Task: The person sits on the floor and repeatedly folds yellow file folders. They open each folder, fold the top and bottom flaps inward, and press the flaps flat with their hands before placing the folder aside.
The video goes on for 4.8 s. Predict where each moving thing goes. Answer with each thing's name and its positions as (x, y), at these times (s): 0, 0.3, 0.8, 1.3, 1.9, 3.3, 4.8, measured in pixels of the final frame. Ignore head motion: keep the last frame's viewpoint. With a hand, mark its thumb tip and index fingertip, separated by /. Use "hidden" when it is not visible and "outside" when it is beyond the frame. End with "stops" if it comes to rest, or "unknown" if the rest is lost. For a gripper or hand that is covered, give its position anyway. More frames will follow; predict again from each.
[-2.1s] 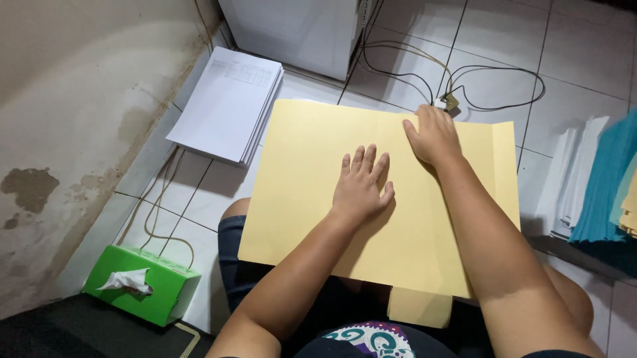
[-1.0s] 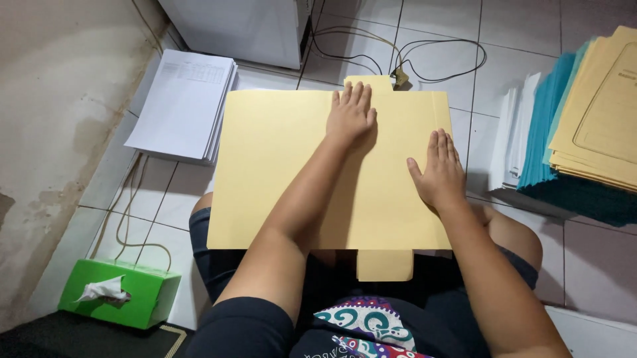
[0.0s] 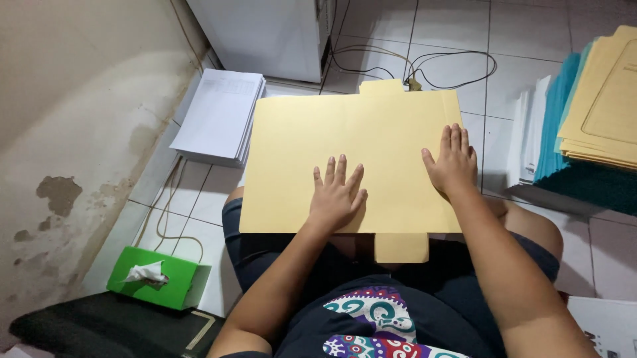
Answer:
yellow file folder: (353, 163) (353, 163) (352, 167) (351, 169) (359, 166) (344, 159) (297, 157)
yellow file folder: (607, 97) (607, 97) (607, 97) (607, 97) outside (415, 135) (400, 157)
left hand: (365, 191)/(361, 168) (365, 190)/(360, 166) (452, 194)/(450, 165) (460, 172)/(464, 152) (459, 165)/(464, 149) (341, 157)/(343, 142) (354, 185)/(350, 157)
right hand: (424, 149)/(447, 130) (427, 149)/(446, 130) (456, 142)/(448, 134) (540, 138)/(573, 119) (553, 135)/(562, 138) (464, 185)/(470, 160) (454, 193)/(462, 168)

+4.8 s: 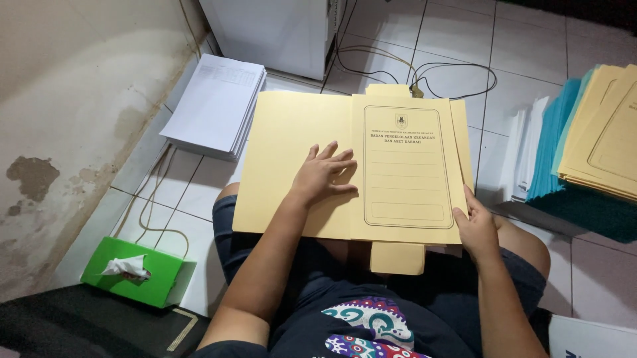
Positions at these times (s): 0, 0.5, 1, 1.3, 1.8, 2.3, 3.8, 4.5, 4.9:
yellow file folder: (408, 169) (408, 169) (412, 160) (395, 156) (356, 164) (368, 165) (360, 168) (357, 171) (353, 167)
left hand: (359, 193)/(356, 164) (358, 195)/(356, 166) (354, 182)/(357, 167) (344, 183)/(356, 166) (211, 158)/(229, 109) (367, 140)/(360, 121) (366, 143)/(358, 121) (373, 144)/(364, 119) (375, 142)/(363, 119)
right hand: (457, 209)/(466, 184) (449, 209)/(466, 187) (466, 165)/(438, 156) (350, 198)/(361, 168) (351, 197)/(352, 172) (363, 189)/(360, 172) (445, 174)/(453, 154) (436, 130)/(445, 114) (445, 200)/(454, 177)

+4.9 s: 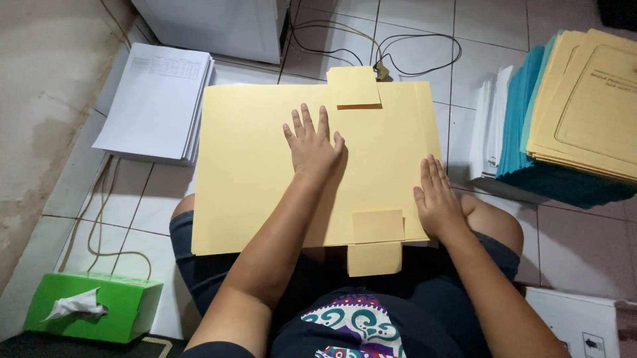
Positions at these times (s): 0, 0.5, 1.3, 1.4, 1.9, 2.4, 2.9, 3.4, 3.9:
yellow file folder: (317, 165) (318, 167) (322, 165) (323, 164) (326, 166) (326, 165) (330, 166) (330, 166) (320, 167)
right hand: (416, 190)/(423, 163) (396, 105)/(403, 86) (377, 174)/(384, 136) (404, 216)/(385, 164) (380, 257)/(374, 192) (343, 148)/(352, 122) (335, 113)/(343, 89) (326, 99)/(339, 83) (410, 143)/(431, 127)

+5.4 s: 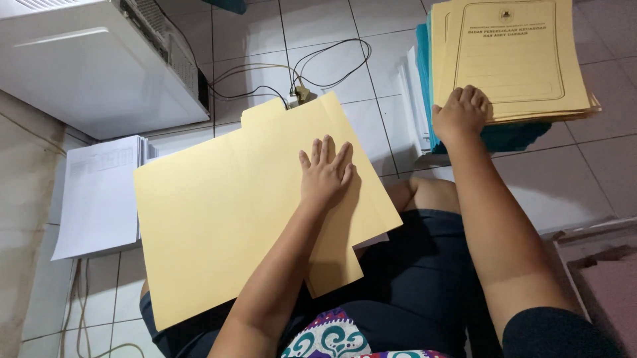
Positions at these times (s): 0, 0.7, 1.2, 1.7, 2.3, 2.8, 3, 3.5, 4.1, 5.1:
yellow file folder: (267, 204) (263, 203) (261, 205) (265, 202) (259, 203) (195, 230) stops
yellow file folder: (510, 55) (508, 53) (504, 56) (485, 59) (453, 82) (292, 186) (294, 184) (301, 182) (293, 187) (295, 186)
left hand: (352, 166)/(348, 144) (350, 165)/(347, 144) (349, 165)/(346, 142) (351, 163)/(347, 142) (304, 154)/(313, 142) (247, 203)/(239, 180) (254, 211)/(249, 188) (266, 228)/(249, 189) (268, 233)/(249, 188) (269, 237)/(251, 192)
right hand: (434, 106)/(459, 92) (433, 105)/(444, 92) (446, 117)/(445, 91) (426, 111)/(431, 114) (442, 102)/(440, 83) (297, 266)/(292, 228) (347, 206)/(364, 183) (365, 193)/(371, 169) (355, 199)/(357, 166) (360, 198)/(360, 168)

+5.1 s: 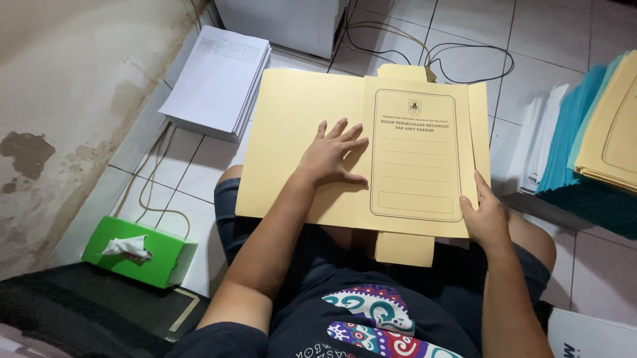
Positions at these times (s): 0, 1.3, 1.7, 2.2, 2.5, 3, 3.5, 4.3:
yellow file folder: (303, 146) (263, 96) hidden hidden hidden hidden hidden hidden
yellow file folder: (415, 155) (363, 149) (371, 154) (369, 150) (368, 153) stops
left hand: (367, 188)/(367, 141) (262, 113)/(286, 97) (340, 132)/(338, 106) (352, 107)/(356, 86) (354, 107)/(354, 93) (348, 108)/(354, 92) (389, 199)/(393, 172) (378, 101)/(367, 83)
right hand: (465, 197)/(479, 170) (358, 191)/(358, 161) (357, 193)/(358, 161) (360, 187)/(359, 157) (360, 127)/(360, 100) (358, 196)/(365, 167) (401, 184)/(418, 159) (450, 171)/(474, 154)

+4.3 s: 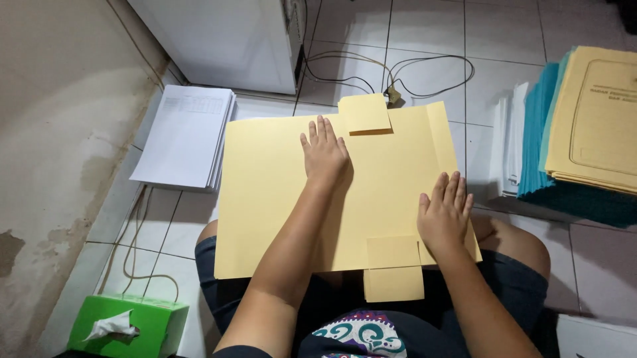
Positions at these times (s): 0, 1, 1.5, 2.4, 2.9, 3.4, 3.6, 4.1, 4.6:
left hand: (340, 139)/(327, 123) (337, 142)/(328, 125) (389, 153)/(386, 136) (381, 111)/(373, 118) (378, 135)/(370, 115) (380, 205)/(375, 179) (381, 206)/(376, 179) (373, 205)/(373, 180) (426, 167)/(421, 138)
right hand: (423, 197)/(443, 176) (424, 194)/(435, 170) (424, 201)/(437, 176) (422, 200)/(438, 174) (423, 199)/(438, 174) (394, 273)/(395, 214) (393, 279)/(376, 227) (389, 256)/(397, 213) (408, 233)/(430, 197)

